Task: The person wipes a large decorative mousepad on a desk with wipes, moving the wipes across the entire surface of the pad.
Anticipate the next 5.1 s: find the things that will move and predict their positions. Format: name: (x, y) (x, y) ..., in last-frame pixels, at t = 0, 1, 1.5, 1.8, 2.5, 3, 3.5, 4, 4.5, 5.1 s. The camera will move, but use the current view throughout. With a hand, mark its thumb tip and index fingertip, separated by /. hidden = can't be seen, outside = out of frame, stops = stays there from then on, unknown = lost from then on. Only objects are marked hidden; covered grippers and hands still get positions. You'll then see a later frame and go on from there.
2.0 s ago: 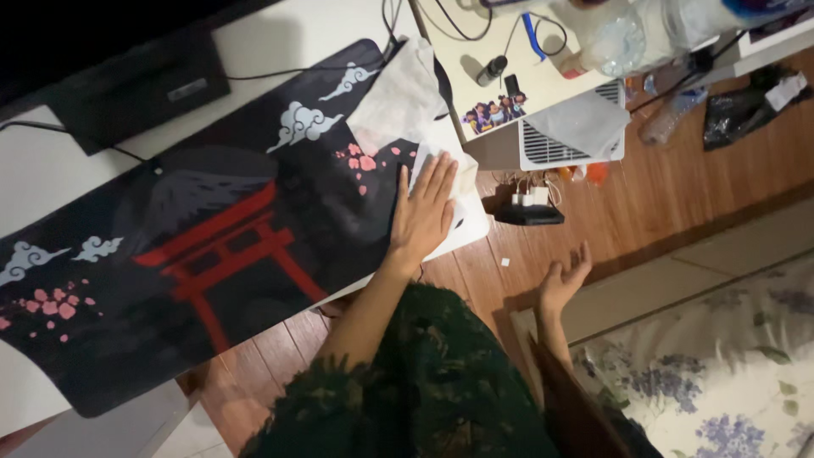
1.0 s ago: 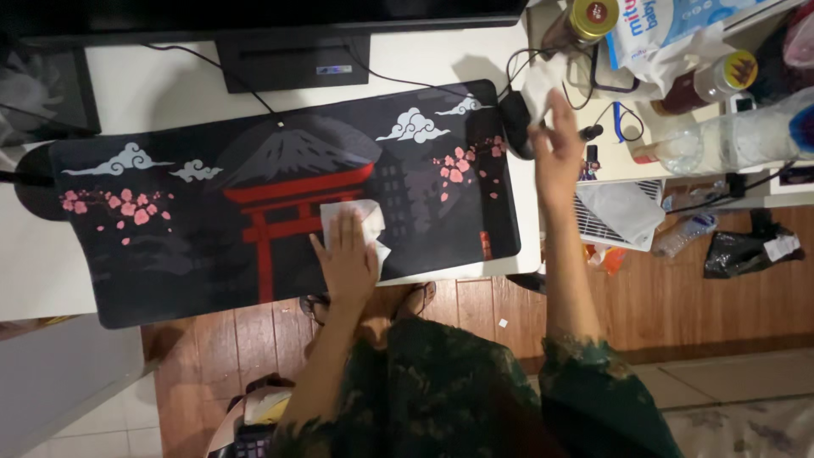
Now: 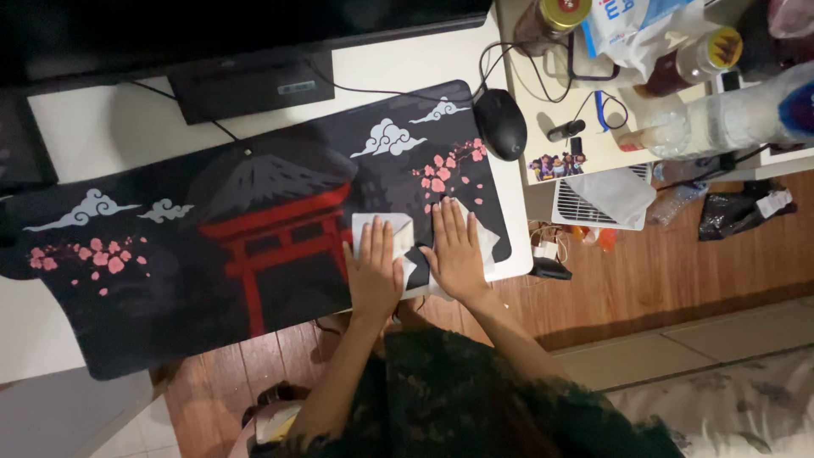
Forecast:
white wet wipe (wide): (384, 239) (395, 111) (391, 107) (389, 144) (380, 270) (386, 201) (384, 131) (379, 98) (401, 170) (416, 233)
white wet wipe (narrow): (463, 242) (447, 139) (451, 140) (459, 173) (439, 282) (446, 210) (443, 142) (436, 108) (458, 180) (472, 241)
left hand: (400, 259)/(386, 224) (416, 130)/(405, 93) (410, 130)/(398, 92) (411, 167)/(398, 130) (405, 290)/(393, 258) (411, 213)/(397, 181) (409, 148)/(395, 116) (406, 111)/(391, 76) (429, 189)/(415, 155) (441, 251)/(430, 218)
right hand: (423, 248)/(439, 208) (420, 132)/(426, 94) (425, 137)/(432, 94) (425, 167)/(433, 123) (409, 287)/(408, 245) (413, 215)/(413, 173) (411, 150)/(412, 107) (408, 117)/(411, 73) (430, 189)/(430, 146) (444, 251)/(443, 212)

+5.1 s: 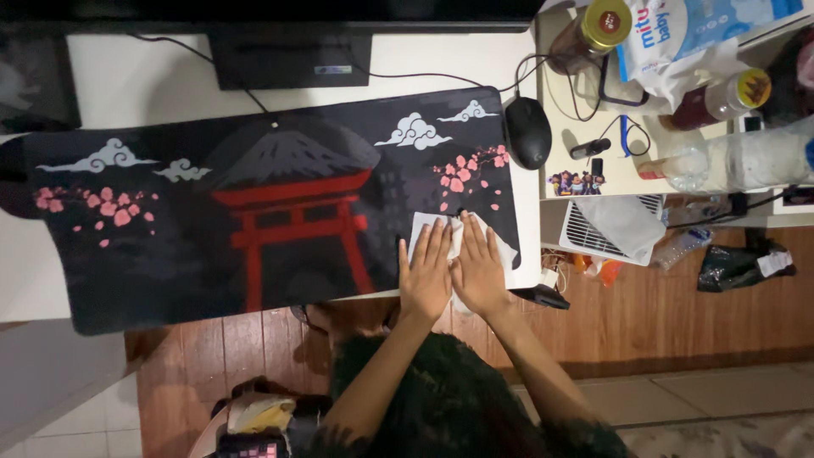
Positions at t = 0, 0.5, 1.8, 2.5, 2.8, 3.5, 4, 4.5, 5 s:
white wet wipe (wide): (431, 238) (424, 139) (458, 231) (453, 234) (380, 228) (347, 207) stops
white wet wipe (narrow): (485, 254) (476, 159) (498, 261) (499, 275) (466, 271) (407, 240) (453, 233) (427, 235) (420, 240)
left hand: (452, 260)/(447, 225) (446, 162)/(441, 130) (469, 259)/(473, 226) (463, 266)/(468, 234) (385, 253)/(394, 218) (341, 230)/(352, 192) stops
right hand: (454, 260)/(460, 222) (447, 164)/(456, 126) (474, 262)/(489, 224) (470, 267)/(486, 232) (458, 260)/(473, 240) (420, 229)/(419, 225) (470, 218)/(470, 217) (449, 222)/(451, 224) (434, 229)/(436, 228)

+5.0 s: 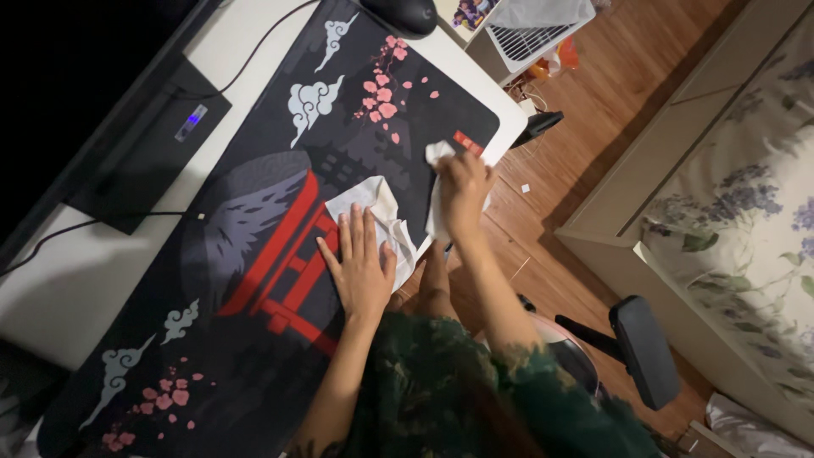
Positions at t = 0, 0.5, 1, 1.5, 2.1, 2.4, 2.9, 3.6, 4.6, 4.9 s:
white wet wipe (narrow): (441, 186) (468, 143) (446, 181) (468, 148) (462, 155) (440, 185) (446, 180) (446, 186) (446, 179) (467, 144)
right hand: (442, 168)/(442, 166) (460, 121)/(463, 119) (436, 164)/(436, 155) (464, 122)/(463, 111) (460, 128)/(461, 123) (437, 163)/(436, 154) (443, 156)/(445, 143) (444, 161)/(443, 152) (450, 131)/(450, 130) (473, 104)/(470, 108)

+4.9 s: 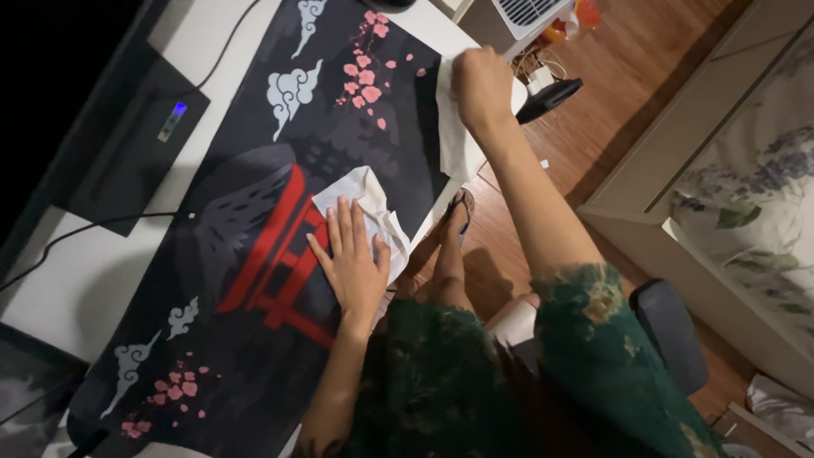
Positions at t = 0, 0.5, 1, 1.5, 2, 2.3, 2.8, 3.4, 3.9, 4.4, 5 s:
white wet wipe (wide): (364, 214) (344, 234) (227, 328) (188, 432) (232, 349) (227, 251) (280, 219) (239, 329) (151, 326) (209, 324) (232, 333)
white wet wipe (narrow): (457, 122) (434, 128) (296, 206) (218, 376) (239, 318) (266, 213) (360, 103) (275, 252) (258, 253) (283, 265) (274, 278)
left hand: (376, 238)/(354, 202) (371, 254)/(333, 222) (258, 329)/(206, 325) (217, 425)/(172, 438) (268, 352)/(250, 350) (268, 259)/(217, 252) (316, 228)/(269, 220) (268, 321)/(228, 334) (179, 317)/(137, 336) (238, 315)/(197, 330) (255, 327)/(234, 337)
right hand: (462, 78)/(459, 82) (405, 168)/(422, 124) (274, 267)/(268, 210) (229, 418)/(194, 385) (251, 345)/(210, 332) (278, 250)/(242, 227) (366, 150)/(345, 113) (302, 291)/(257, 275) (255, 271)/(242, 270) (298, 293)/(272, 290) (307, 313)/(262, 300)

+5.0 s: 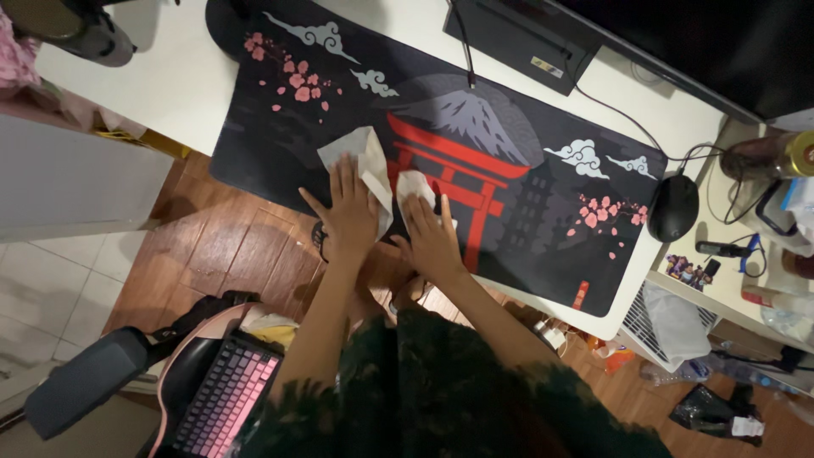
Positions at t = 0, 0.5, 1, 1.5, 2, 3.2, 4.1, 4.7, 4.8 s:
white wet wipe (wide): (360, 169) (352, 183) (343, 193) (280, 134) (276, 126) (278, 66) (265, 140) (285, 167) (295, 183)
white wet wipe (narrow): (418, 201) (422, 213) (404, 165) (342, 141) (355, 162) (354, 143) (327, 104) (335, 100) (346, 103)
black gooseneck phone stand: (232, 20) (232, 20) (232, 20) (232, 20) (190, 14) (201, 39) stops
left hand: (371, 191)/(353, 170) (365, 205)/(346, 178) (359, 219)/(338, 189) (300, 157)/(267, 130) (290, 135)/(261, 100) (298, 83)/(274, 34) (288, 153)/(261, 115) (311, 182)/(282, 149) (323, 197)/(295, 165)
right hand: (395, 237)/(406, 198) (407, 246)/(413, 215) (388, 206)/(394, 171) (336, 183)/(330, 143) (265, 58)/(267, 1) (335, 143)/(338, 107) (308, 127)/(303, 84) (325, 125)/(313, 84) (335, 127)/(325, 88)

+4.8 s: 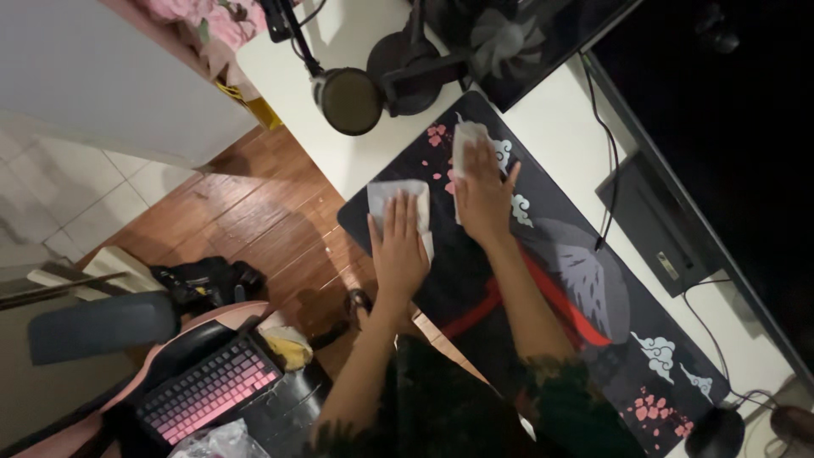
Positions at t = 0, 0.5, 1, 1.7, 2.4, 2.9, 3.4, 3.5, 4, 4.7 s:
white wet wipe (wide): (399, 210) (334, 158) (348, 192) (372, 147) (356, 92) (418, 188) (335, 114) (341, 142) (376, 240) (367, 169)
white wet wipe (narrow): (471, 160) (496, 186) (513, 154) (512, 159) (471, 190) (480, 167) (477, 204) (471, 207) (426, 166) (456, 221)
left hand: (417, 234)/(410, 195) (348, 155)/(331, 115) (358, 196)/(325, 171) (393, 144)/(366, 109) (376, 96)/(357, 58) (452, 218)/(442, 179) (359, 126)/(336, 87) (363, 149)/(343, 112) (405, 263)/(388, 224) (393, 177)/(377, 140)
right hand: (458, 179)/(469, 143) (480, 195)/(499, 163) (501, 135)/(529, 121) (504, 134)/(531, 108) (459, 174)/(478, 139) (473, 148)/(481, 114) (470, 189)/(492, 153) (462, 193)/(483, 156) (408, 148)/(426, 109) (445, 209)/(464, 172)

